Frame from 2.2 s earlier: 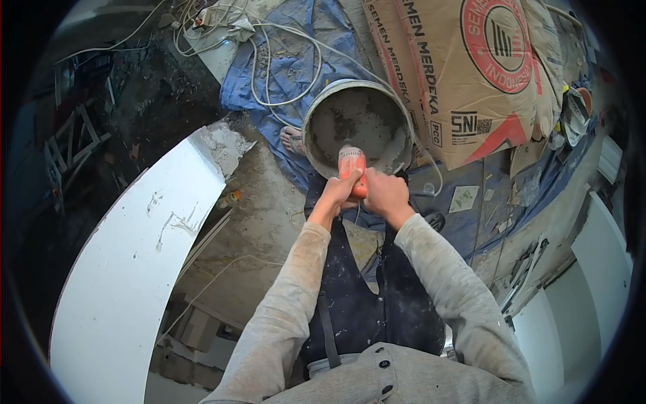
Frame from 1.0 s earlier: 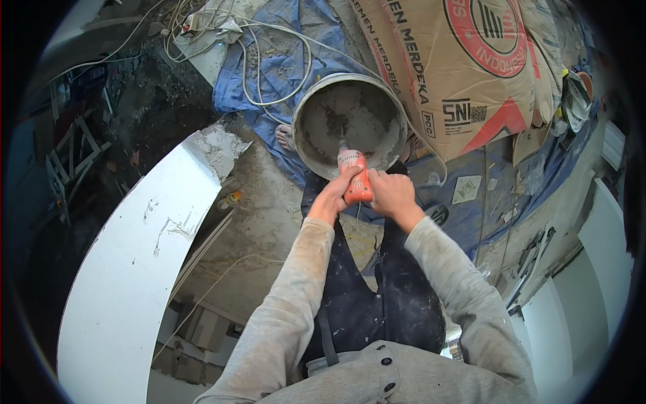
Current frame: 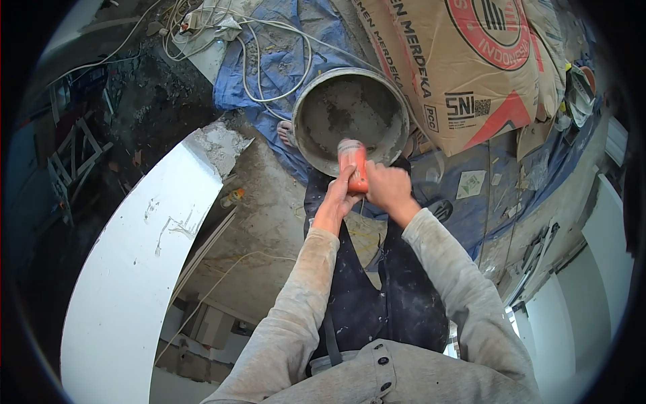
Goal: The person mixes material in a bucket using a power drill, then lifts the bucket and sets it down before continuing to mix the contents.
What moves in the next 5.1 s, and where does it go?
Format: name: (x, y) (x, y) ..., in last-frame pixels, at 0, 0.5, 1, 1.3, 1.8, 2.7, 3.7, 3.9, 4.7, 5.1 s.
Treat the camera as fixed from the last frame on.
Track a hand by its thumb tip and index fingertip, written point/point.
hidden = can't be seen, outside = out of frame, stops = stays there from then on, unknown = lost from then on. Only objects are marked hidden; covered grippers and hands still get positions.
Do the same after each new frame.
left hand: (353, 164)/(357, 167) (349, 163)/(354, 168) (348, 155)/(350, 159) (349, 151)/(347, 153) (357, 166)/(358, 170) (351, 160)/(348, 160) (357, 170)/(359, 172) (354, 172)/(360, 173) (356, 179)/(360, 178) (353, 175)/(351, 170)
right hand: (373, 182)/(376, 173) (371, 184)/(365, 150) (367, 184)/(361, 149) (359, 181)/(361, 149) (365, 185)/(360, 155) (359, 184)/(363, 151) (367, 191)/(362, 161) (368, 194)/(362, 162) (374, 201)/(365, 169) (371, 200)/(365, 167)

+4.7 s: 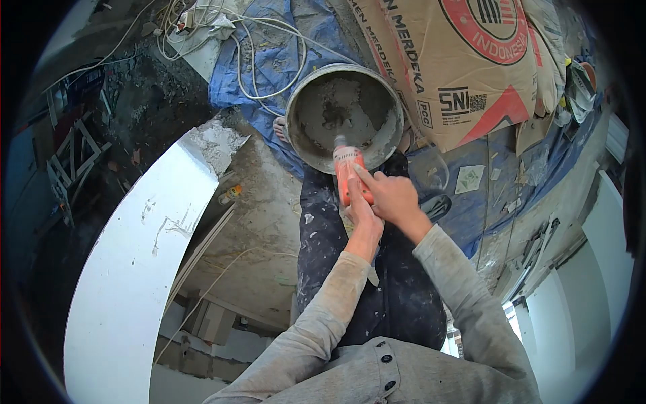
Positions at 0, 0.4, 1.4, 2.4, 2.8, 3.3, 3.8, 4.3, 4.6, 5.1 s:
left hand: (349, 176)/(354, 174) (346, 173)/(345, 167) (287, 141)/(278, 132) (288, 137)/(283, 132) stops
right hand: (367, 198)/(358, 166) (364, 197)/(358, 164) (367, 192)/(368, 153) (368, 201)/(366, 161) (370, 203)/(367, 162) (372, 203)/(365, 163) (371, 200)/(366, 162) (369, 195)/(366, 158) stops

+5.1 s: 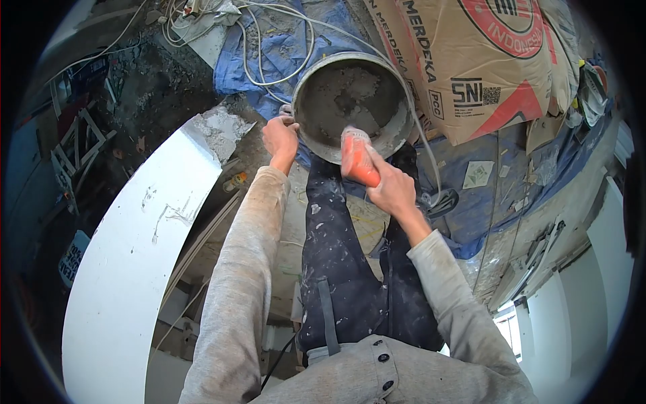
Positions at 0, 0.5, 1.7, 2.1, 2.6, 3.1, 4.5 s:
orange power drill with mixing bit: (356, 157) (356, 158) (373, 152) (381, 154) (378, 163) (373, 167) (365, 154)
right hand: (375, 184)/(371, 145) (372, 186)/(368, 147) (396, 179)/(388, 141) (403, 180)/(393, 143) (401, 188)/(388, 153) (400, 191)/(382, 158) (375, 187)/(382, 147)

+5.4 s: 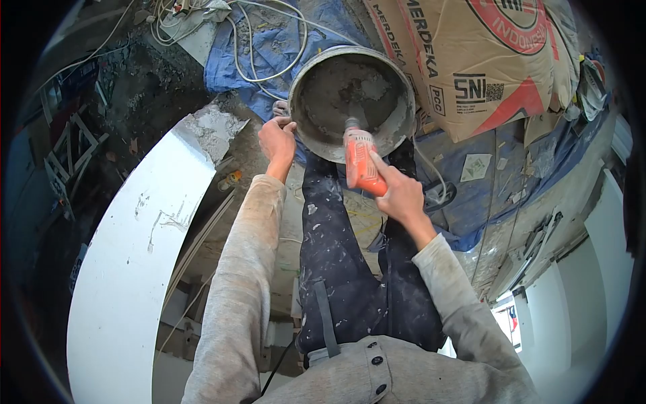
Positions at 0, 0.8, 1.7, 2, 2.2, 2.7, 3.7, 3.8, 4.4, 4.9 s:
orange power drill with mixing bit: (361, 160) (364, 162) (365, 164) (368, 172) (369, 177) (367, 173) (369, 176) stops
right hand: (381, 191)/(375, 153) (384, 192)/(375, 155) (387, 195)/(375, 158) (393, 201)/(376, 166) (395, 204)/(378, 170) (393, 201)/(375, 167) (396, 204)/(377, 173) (397, 204)/(377, 172) (398, 207)/(376, 175) (402, 206)/(379, 175)

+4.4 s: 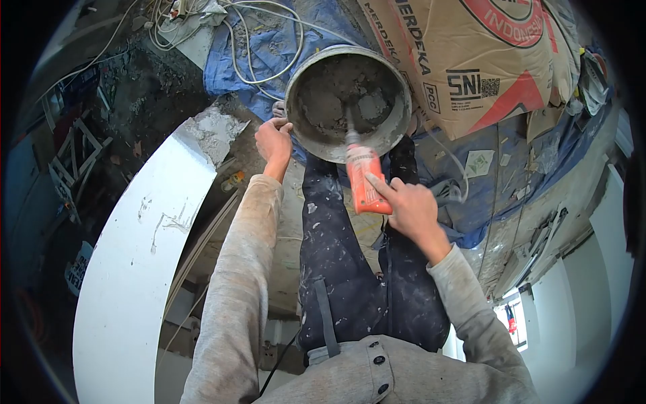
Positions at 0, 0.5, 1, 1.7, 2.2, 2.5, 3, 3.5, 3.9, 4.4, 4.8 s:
orange power drill with mixing bit: (365, 179) (367, 179) (365, 171) (366, 175) (377, 178) (374, 183) (360, 175) (355, 189) (356, 185) (355, 172) (347, 160)
right hand: (395, 206)/(371, 175) (398, 206)/(374, 175) (392, 202)/(372, 166) (390, 208)/(375, 172) (399, 209)/(384, 174) (400, 211)/(380, 179) (383, 204)/(368, 168) (384, 208)/(359, 186) (384, 200)/(359, 180) (382, 198)/(359, 170) (369, 189)/(360, 147)

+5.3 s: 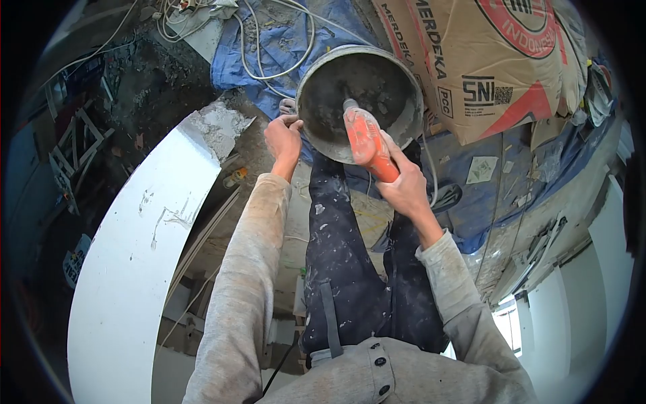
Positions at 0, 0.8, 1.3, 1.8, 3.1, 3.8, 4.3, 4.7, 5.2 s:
orange power drill with mixing bit: (365, 140) (372, 124) (373, 120) (388, 116) (364, 123) (364, 144) (364, 160) (366, 165) (370, 168)
right hand: (383, 178)/(385, 131) (386, 162)/(392, 116) (387, 158)/(392, 115) (397, 156)/(402, 117) (385, 140)/(393, 135) (379, 169)/(387, 161) (385, 187)/(387, 175) (388, 190)/(391, 181) (393, 193)/(394, 184)

